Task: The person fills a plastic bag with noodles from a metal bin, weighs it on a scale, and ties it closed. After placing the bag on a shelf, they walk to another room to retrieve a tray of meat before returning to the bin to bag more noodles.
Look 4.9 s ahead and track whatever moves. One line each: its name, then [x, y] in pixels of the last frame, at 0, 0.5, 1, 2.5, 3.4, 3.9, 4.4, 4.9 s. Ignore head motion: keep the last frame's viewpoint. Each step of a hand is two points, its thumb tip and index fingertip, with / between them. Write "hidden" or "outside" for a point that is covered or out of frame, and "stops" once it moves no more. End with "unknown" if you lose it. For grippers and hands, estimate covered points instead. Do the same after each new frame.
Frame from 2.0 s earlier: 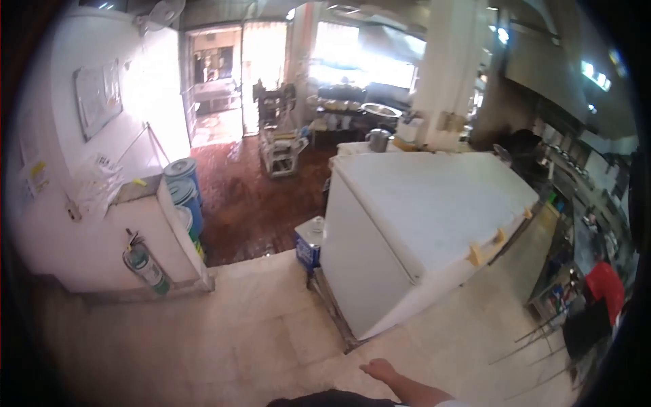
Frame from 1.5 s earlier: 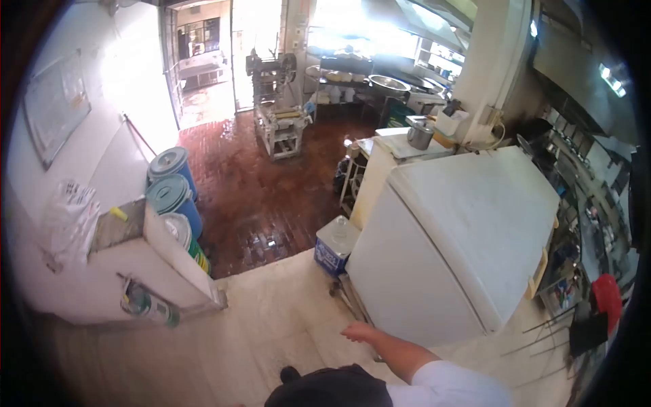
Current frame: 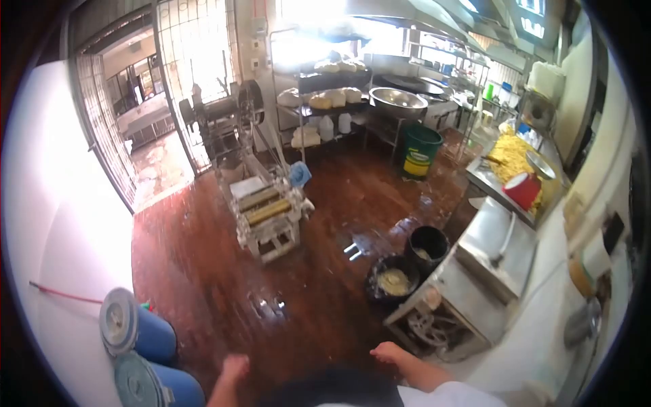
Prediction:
left hand: [246, 363]/[245, 366] [290, 215]/[288, 220] [321, 196]/[317, 197] [435, 135]/[433, 138] [431, 91]/[431, 95] [417, 104]/[418, 105] [417, 96]/[418, 97] [427, 98]/[428, 97]
right hand: [367, 351]/[375, 354] [373, 239]/[377, 246] [400, 207]/[404, 212] [470, 153]/[470, 156] [449, 103]/[450, 105] [420, 100]/[420, 102] [419, 97]/[419, 100] [433, 93]/[431, 94]

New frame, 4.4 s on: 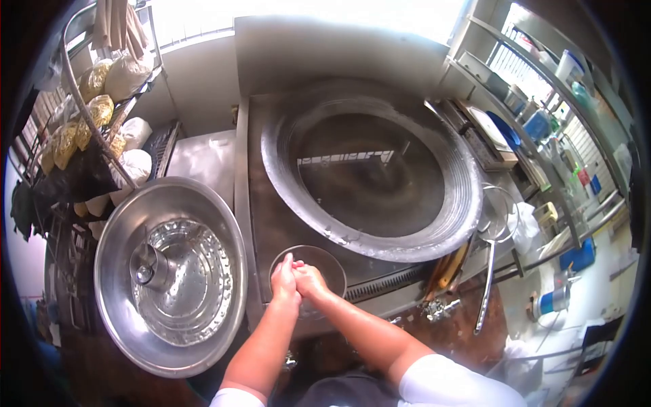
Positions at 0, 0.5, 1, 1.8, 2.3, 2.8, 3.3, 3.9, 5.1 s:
left hand: [288, 255]/[296, 257] [330, 281]/[331, 283] [441, 386]/[446, 376] outside unknown
right hand: [291, 265]/[291, 271] [344, 305]/[345, 294] outside unknown

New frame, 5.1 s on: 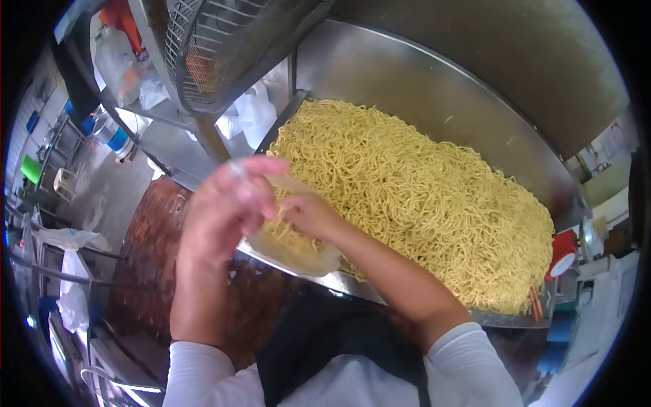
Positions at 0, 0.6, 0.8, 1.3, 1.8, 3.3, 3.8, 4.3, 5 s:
clear plastic bag of noodles: [290, 229] [289, 202] [299, 213] [452, 299] [581, 295] [598, 237] [598, 246] [596, 238] [596, 238]
left hand: [247, 182]/[277, 167] [311, 252]/[320, 211] [320, 229]/[325, 219] [486, 196]/[475, 224] unknown
right hand: [294, 222]/[295, 220] [317, 233]/[332, 230] [339, 243]/[348, 232] [497, 348]/[495, 348] [530, 343]/[527, 341] [562, 327]/[561, 326] [562, 321]/[561, 321] [560, 313]/[558, 312] [543, 303]/[541, 302]

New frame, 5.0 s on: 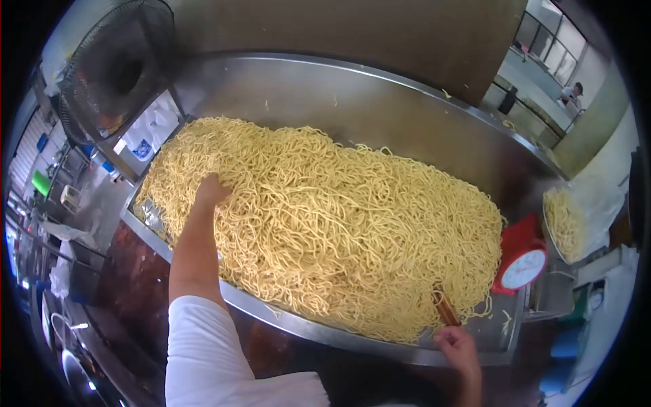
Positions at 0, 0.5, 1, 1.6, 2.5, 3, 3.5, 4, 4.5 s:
handful of yellow noodles: hidden [243, 82] [515, 111] [413, 111] [398, 127] [434, 240] [435, 254] [491, 222] [610, 201]
left hand: [228, 185]/[218, 172] [237, 38]/[241, 38] [550, 17]/[549, 39] outside [446, 63]/[456, 81] [459, 208]/[457, 202] [429, 249]/[417, 250] [293, 195]/[276, 203] [327, 175]/[322, 168]
right hand: [442, 335]/[442, 332] [436, 312]/[437, 307] [487, 218]/[500, 167] [452, 256]/[449, 254] [429, 240]/[423, 239] [438, 221]/[433, 204] [438, 245]/[435, 226] [492, 217]/[492, 209] unknown

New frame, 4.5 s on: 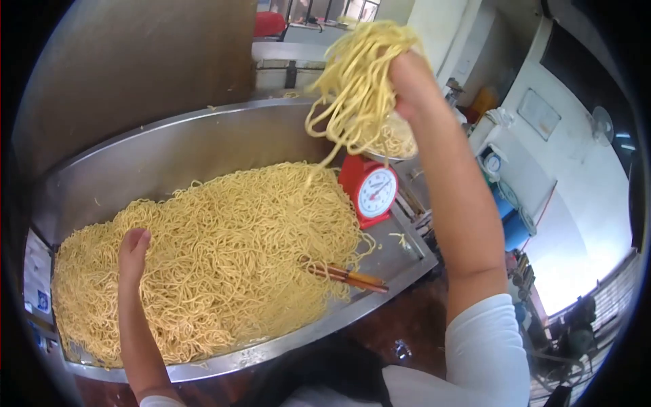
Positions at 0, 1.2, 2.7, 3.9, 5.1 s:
clear plastic bag of noodles: [395, 137] [406, 130] [396, 130] [395, 130] [427, 158]
handful of yellow noodles: [358, 81] [437, 46] hidden hidden hidden
left hand: [146, 232]/[144, 229] [407, 93]/[407, 98] [406, 104]/[410, 98] [393, 107]/[378, 99] [502, 42]/[459, 46]
right hand: [371, 39]/[356, 41] [448, 30]/[443, 28] [403, 100]/[396, 95] [430, 99]/[432, 93] [474, 31]/[444, 20]

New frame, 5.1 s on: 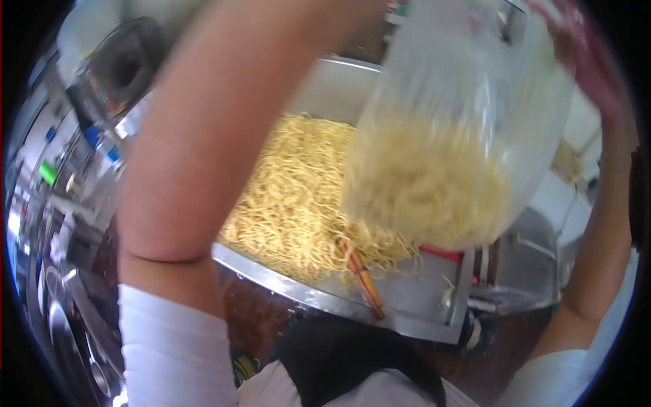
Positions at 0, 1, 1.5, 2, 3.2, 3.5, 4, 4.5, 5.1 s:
clear plastic bag of noodles: [442, 153] [267, 264] [274, 261] [273, 256] [263, 261] [261, 261] [262, 260] [256, 260] [260, 265]

